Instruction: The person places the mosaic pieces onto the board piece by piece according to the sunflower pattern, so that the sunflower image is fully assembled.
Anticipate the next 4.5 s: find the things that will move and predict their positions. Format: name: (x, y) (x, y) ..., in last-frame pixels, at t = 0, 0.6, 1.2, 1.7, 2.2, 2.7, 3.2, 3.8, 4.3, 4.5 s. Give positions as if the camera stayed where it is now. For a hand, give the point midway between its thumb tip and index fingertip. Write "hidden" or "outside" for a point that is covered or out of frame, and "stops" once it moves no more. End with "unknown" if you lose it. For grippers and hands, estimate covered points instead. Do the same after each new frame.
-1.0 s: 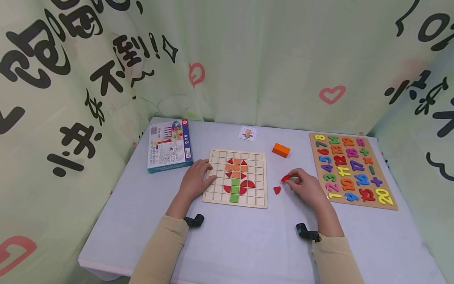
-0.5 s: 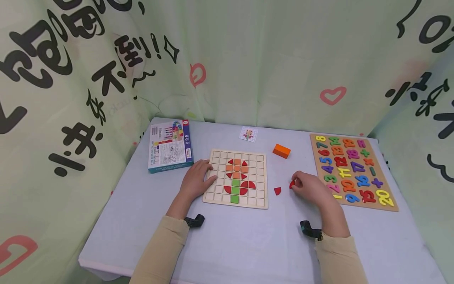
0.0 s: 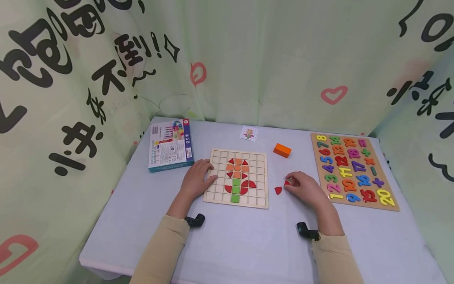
red quarter-circle mosaic piece: (287, 183) (284, 181) (254, 176) (237, 178) (229, 180) stops
right hand: (289, 182) (288, 181) (260, 176) (243, 179) (235, 180) (234, 180) (245, 175) (275, 176) (285, 186) (283, 188)

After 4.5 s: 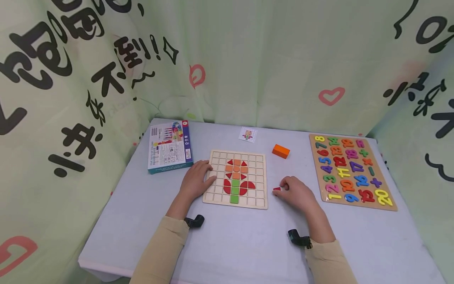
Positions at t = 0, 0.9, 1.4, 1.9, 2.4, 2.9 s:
red quarter-circle mosaic piece: (277, 189) (278, 187) (273, 182) (251, 179) (227, 181) hidden
right hand: (282, 189) (284, 186) (279, 183) (257, 180) (235, 181) unknown

